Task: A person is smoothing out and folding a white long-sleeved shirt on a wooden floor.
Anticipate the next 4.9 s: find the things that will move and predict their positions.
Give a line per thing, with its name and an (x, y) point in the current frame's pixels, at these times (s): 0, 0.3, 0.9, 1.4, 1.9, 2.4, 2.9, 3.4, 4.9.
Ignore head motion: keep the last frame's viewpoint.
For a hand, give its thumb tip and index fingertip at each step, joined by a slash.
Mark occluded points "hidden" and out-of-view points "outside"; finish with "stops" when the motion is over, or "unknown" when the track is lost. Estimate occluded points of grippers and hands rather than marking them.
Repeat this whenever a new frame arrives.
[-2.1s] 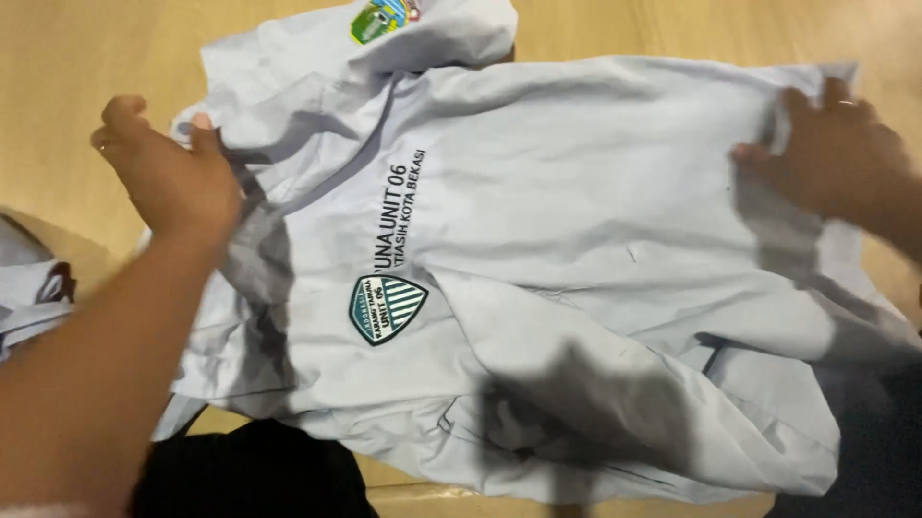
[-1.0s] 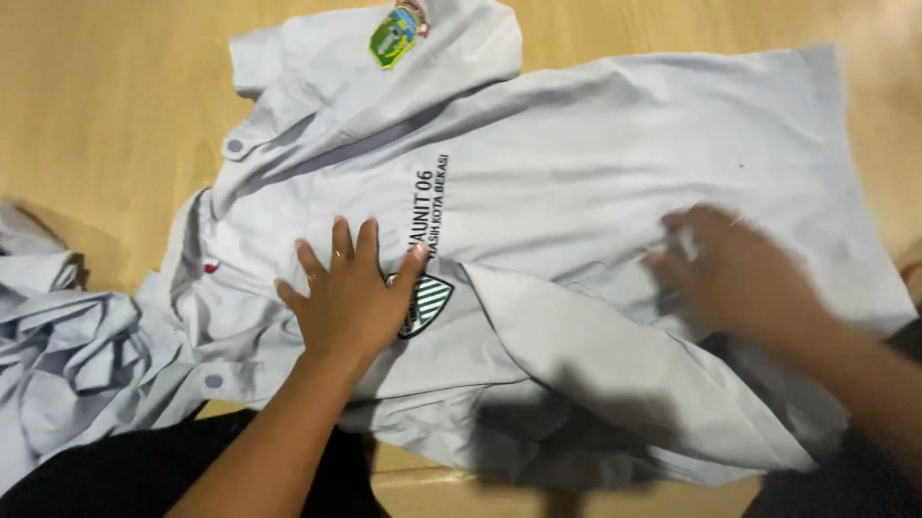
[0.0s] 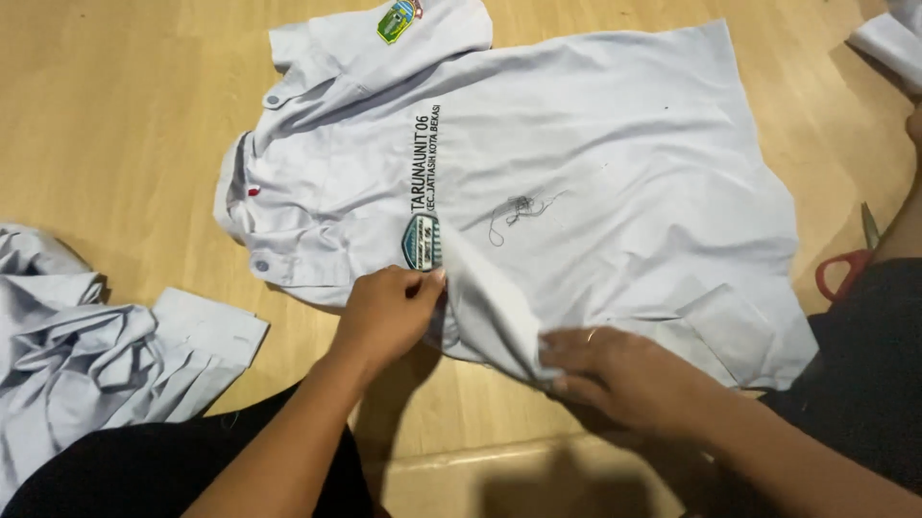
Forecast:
tangle of black thread: (520, 209) (520, 209) (520, 209) (523, 216) (605, 218) (635, 175) (694, 196) (760, 219) (811, 216)
left hand: (443, 275)/(437, 295) (431, 327)/(408, 253) (447, 297)/(387, 330) (478, 343)/(441, 256) (478, 357)/(437, 266) (487, 365)/(440, 268) (487, 365)/(440, 264) (477, 368)/(432, 268) (269, 320)/(256, 304)
right hand: (553, 381)/(531, 365) (574, 480)/(529, 481) (517, 452)/(468, 429) (538, 223)/(530, 184) (632, 217)/(617, 211) (653, 164)/(631, 165) (635, 199)/(624, 181) (759, 214)/(753, 212) (766, 308)/(721, 291)

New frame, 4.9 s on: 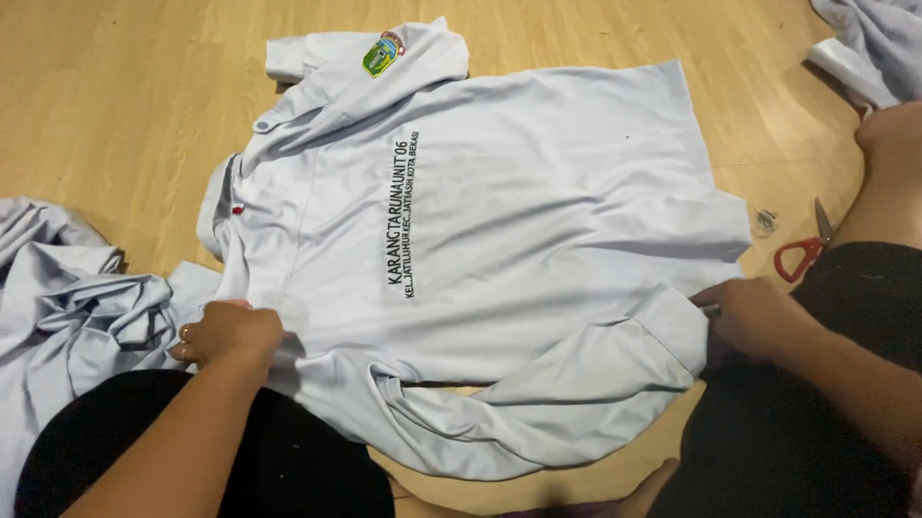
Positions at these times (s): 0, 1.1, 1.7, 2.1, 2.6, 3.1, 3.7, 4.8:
white long-sleeved shirt with black lettering and badges: (483, 237) (480, 227) (477, 236) (484, 239) (493, 253) (497, 253) (484, 232) (494, 230)
left hand: (254, 326)/(244, 310) (200, 228)/(193, 284) (242, 231)/(231, 207) (335, 217)/(280, 182) (263, 144)/(246, 142) (225, 143)/(224, 116) (349, 195)/(314, 175) (419, 370)/(363, 292)
right hand: (725, 320)/(686, 304) (742, 219)/(787, 235) (704, 207)/(717, 187) (621, 222)/(644, 182) (611, 203)/(638, 172) (616, 206)/(645, 177) (599, 221)/(622, 193) (616, 353)/(639, 284)

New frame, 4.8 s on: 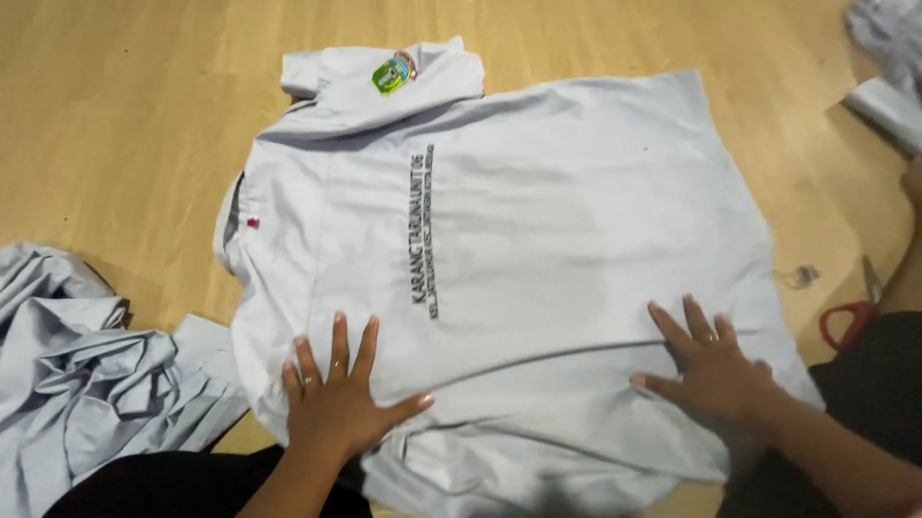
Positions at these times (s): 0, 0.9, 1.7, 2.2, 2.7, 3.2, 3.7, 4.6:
left hand: (430, 398)/(371, 317) (440, 453)/(411, 370) (461, 444)/(445, 439) (449, 444)/(444, 432) (270, 343)/(265, 324) (237, 279)/(232, 314) (220, 271)/(225, 287) (263, 374)/(222, 362)
right hand: (633, 376)/(654, 303) (685, 401)/(734, 428) (684, 427)/(652, 423) (658, 415)/(647, 410) (699, 379)/(710, 354) (684, 394)/(671, 350) (690, 394)/(675, 347) (700, 386)/(695, 346)

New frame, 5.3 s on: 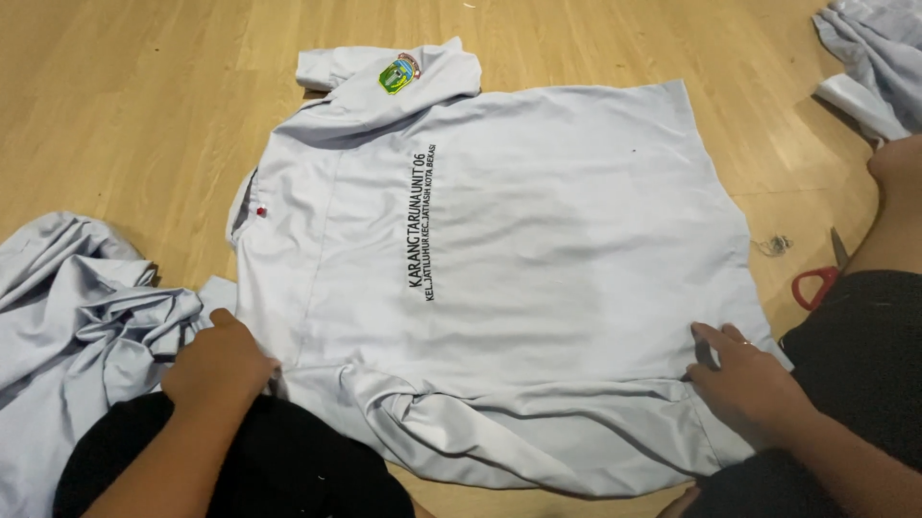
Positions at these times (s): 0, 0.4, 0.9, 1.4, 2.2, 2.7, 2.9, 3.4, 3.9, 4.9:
left hand: (267, 362)/(220, 332) (452, 418)/(441, 389) (492, 425)/(470, 395) (447, 376)/(423, 321) (448, 380)/(423, 324) (448, 379)/(423, 324) (447, 377)/(423, 323) (447, 375)/(422, 321) (346, 337)/(347, 321) (380, 353)/(379, 360)
right hand: (694, 366)/(697, 325) (749, 334)/(735, 315) (715, 326)/(711, 307) (772, 330)/(774, 324) (732, 296)/(726, 276) (729, 299)/(705, 250) (751, 313)/(769, 286) (688, 300)/(686, 256) (725, 346)/(714, 341) (721, 341)/(719, 336)

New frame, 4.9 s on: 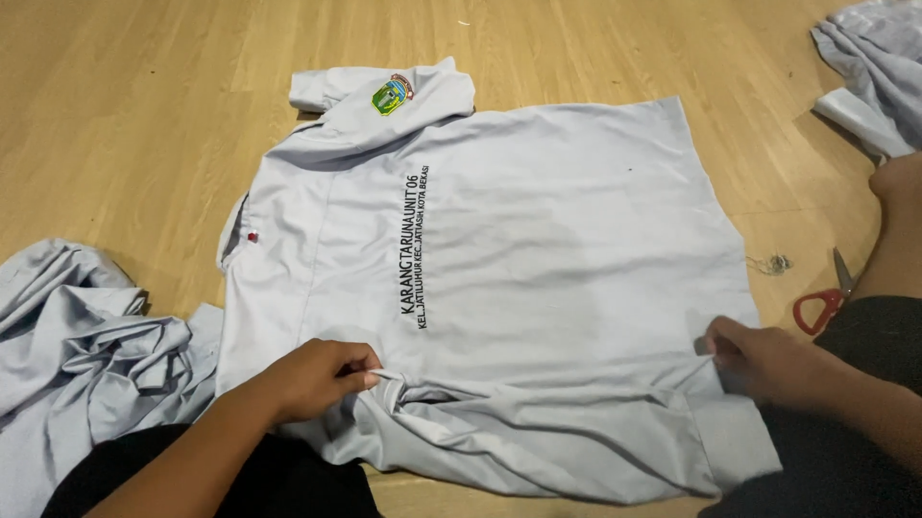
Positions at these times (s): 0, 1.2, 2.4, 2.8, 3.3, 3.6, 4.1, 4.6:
white long-sleeved shirt with black lettering and badges: (487, 266) (480, 220) (485, 238) (481, 238) (478, 243) (480, 240) stops
left hand: (373, 380)/(372, 387) (290, 279)/(260, 284) (246, 290)/(218, 313) (240, 315)/(210, 330) (234, 327)/(202, 334) (236, 328)/(193, 349) (241, 333)/(200, 326) (266, 315)/(258, 296)
right hand: (723, 363)/(721, 357) (710, 284)/(725, 276) (763, 273)/(805, 296) (725, 313)/(721, 297) (734, 343)/(709, 298) (737, 345)/(711, 297) (739, 349)/(710, 296) (695, 292)/(694, 303)

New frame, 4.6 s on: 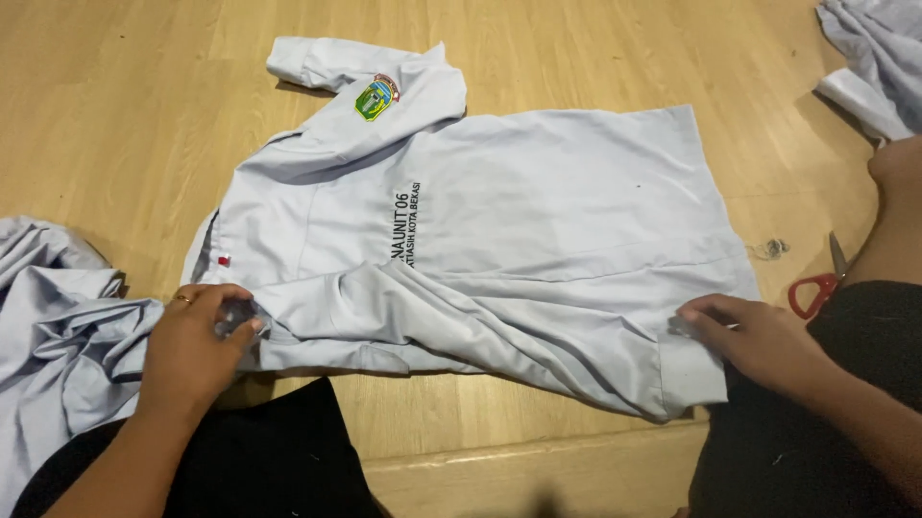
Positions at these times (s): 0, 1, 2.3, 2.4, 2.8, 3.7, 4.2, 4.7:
left hand: (254, 321)/(244, 301) (233, 290)/(226, 286) (424, 325)/(385, 276) (429, 328)/(382, 275) (477, 340)/(467, 292) (256, 331)/(221, 326) (235, 300)/(220, 305) (239, 323)/(203, 311)
right hand: (687, 313)/(683, 319) (766, 194)/(738, 191) (613, 336)/(596, 306) (665, 339)/(647, 312) (630, 321)/(617, 270) (630, 334)/(646, 283) stops

